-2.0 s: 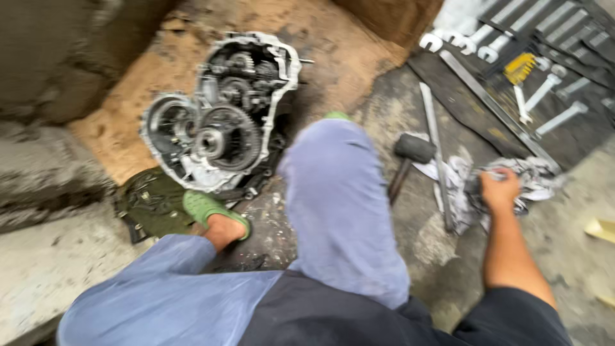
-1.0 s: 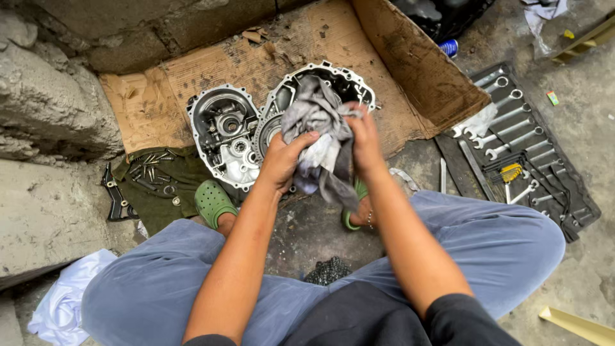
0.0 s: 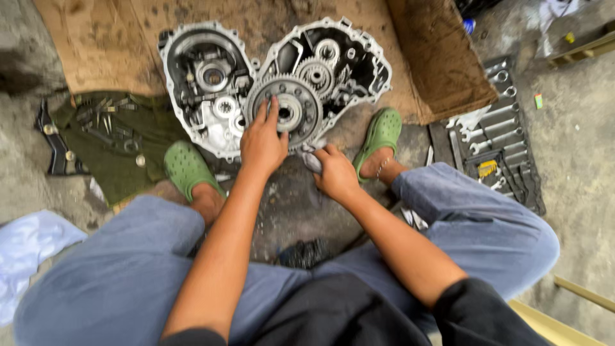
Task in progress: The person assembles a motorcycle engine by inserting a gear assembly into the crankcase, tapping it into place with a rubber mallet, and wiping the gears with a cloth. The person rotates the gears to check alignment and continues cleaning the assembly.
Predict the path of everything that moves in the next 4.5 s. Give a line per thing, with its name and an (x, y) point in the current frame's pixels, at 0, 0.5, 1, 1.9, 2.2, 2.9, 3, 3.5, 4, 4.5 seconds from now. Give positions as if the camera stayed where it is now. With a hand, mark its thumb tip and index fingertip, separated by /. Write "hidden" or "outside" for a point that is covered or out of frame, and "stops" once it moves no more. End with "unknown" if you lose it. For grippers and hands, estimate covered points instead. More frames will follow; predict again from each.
grey cleaning cloth: (313, 161) (316, 120) (335, 108) (295, 154) (319, 115) (297, 146) (294, 149) (279, 157) (285, 151) (317, 119)
right hand: (317, 169)/(313, 147) (320, 134)/(317, 114) (335, 122)/(337, 100) (295, 169)/(296, 146) (317, 129)/(329, 107) (299, 161)/(306, 133) (299, 168)/(304, 135) (282, 167)/(278, 145) (288, 160)/(284, 146) (335, 130)/(320, 112)

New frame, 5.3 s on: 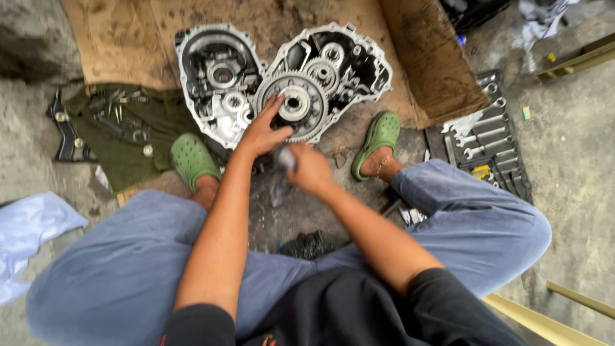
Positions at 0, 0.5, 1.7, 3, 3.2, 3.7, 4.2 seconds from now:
grey cleaning cloth: (283, 168) (275, 155) (313, 161) (251, 128) (254, 92) (234, 111) (246, 104)
left hand: (290, 131)/(283, 92) (291, 130)/(284, 93) (292, 126)/(276, 88) (241, 112)/(224, 98) (262, 89)/(259, 73) (258, 124)/(262, 105) (263, 116)/(249, 84)
right hand: (290, 172)/(287, 149) (282, 156)/(287, 146) (320, 138)/(328, 125) (273, 152)/(273, 120) (298, 95)/(300, 81) (286, 91)/(285, 82) (286, 91)/(285, 83)

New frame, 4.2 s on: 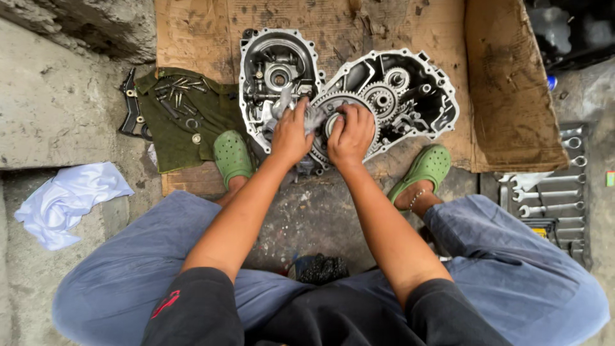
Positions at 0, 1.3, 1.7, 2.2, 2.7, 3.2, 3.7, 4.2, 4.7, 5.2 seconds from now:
grey cleaning cloth: (298, 117) (309, 154) (314, 161) (285, 171) (283, 168) (292, 166) (280, 105) (329, 103) (331, 104) (310, 114)
left hand: (312, 132)/(305, 98) (316, 160)/(313, 137) (320, 174)/(319, 160) (321, 173)/(327, 155) (321, 178)/(323, 167) (327, 178)/(328, 152) (304, 118)/(307, 100) (325, 112)/(330, 104) (322, 114)/(342, 104) (312, 134)/(318, 114)

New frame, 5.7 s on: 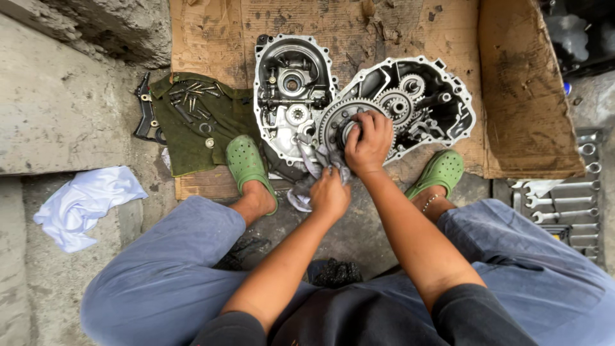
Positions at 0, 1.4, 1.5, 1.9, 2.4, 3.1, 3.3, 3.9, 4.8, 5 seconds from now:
grey cleaning cloth: (317, 165) (327, 155) (323, 162) (350, 104) (311, 152) (389, 163) (384, 176) (384, 113) (387, 130) (391, 145)
left hand: (347, 187)/(335, 173) (319, 164)/(323, 148) (315, 170)/(321, 151) (335, 117)/(346, 110) (326, 168)/(321, 148) (402, 175)/(398, 174) (386, 178)/(376, 149) (291, 190)/(280, 132) (273, 211)/(267, 160) (278, 214)/(273, 162)
right hand: (355, 126)/(355, 119) (356, 124)/(356, 117) (356, 125)/(356, 117) (357, 125)/(358, 115) (356, 127)/(357, 118) (405, 161)/(403, 157) (396, 166)/(400, 154) (374, 100)/(351, 99) (395, 129)/(400, 129) (392, 149)/(399, 148)

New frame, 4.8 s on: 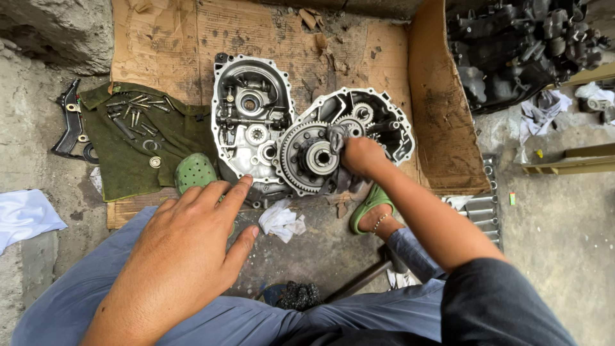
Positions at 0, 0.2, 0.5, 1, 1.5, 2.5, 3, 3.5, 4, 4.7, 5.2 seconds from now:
grey cleaning cloth: (340, 154) (344, 167) (346, 187) (315, 150) (357, 165) (329, 145) (327, 139) (338, 161) (337, 160) (330, 153) (334, 165)
large ring gear assembly with bearing: (317, 158) (315, 159) (318, 169) (318, 172) (321, 174) (316, 159) (319, 161) (323, 157) (330, 161) (324, 158) (328, 156)
left hand: (250, 233)/(242, 181) (257, 236)/(249, 182) (261, 241)/(257, 184) (269, 242)/(266, 188) (268, 248)/(264, 196) (315, 173)/(305, 145) (328, 172)/(302, 160) (313, 173)/(311, 135) (321, 175)/(308, 142) stops
right hand: (348, 153)/(352, 153) (345, 171)/(351, 170) (360, 183)/(357, 175) (315, 141)/(318, 131) (360, 167)/(363, 153) (333, 143)/(338, 134) (325, 137)/(331, 127) (342, 168)/(349, 163) (347, 146)/(351, 137) (332, 151)/(342, 146) (334, 159)/(346, 155)

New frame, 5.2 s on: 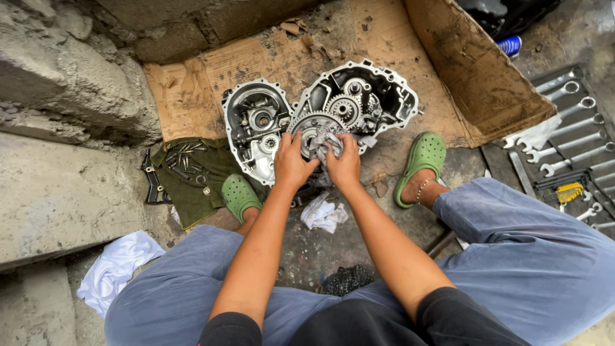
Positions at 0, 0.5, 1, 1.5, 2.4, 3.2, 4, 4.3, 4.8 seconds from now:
grey cleaning cloth: (329, 146) (316, 135) (312, 127) (349, 167) (314, 125) (332, 142) (331, 136) (308, 121) (333, 133)
left hand: (319, 161)/(299, 132) (322, 158)/(299, 132) (323, 159)/(302, 139) (320, 165)/(297, 154) (320, 159)/(298, 133) stops
right hand: (326, 141)/(337, 133) (320, 129)/(329, 117) (310, 121)/(317, 111) (355, 161)/(361, 156) (314, 130)/(321, 121) (328, 141)/(336, 134) (324, 133)/(336, 124) (306, 127)/(312, 106) (324, 131)/(334, 121)

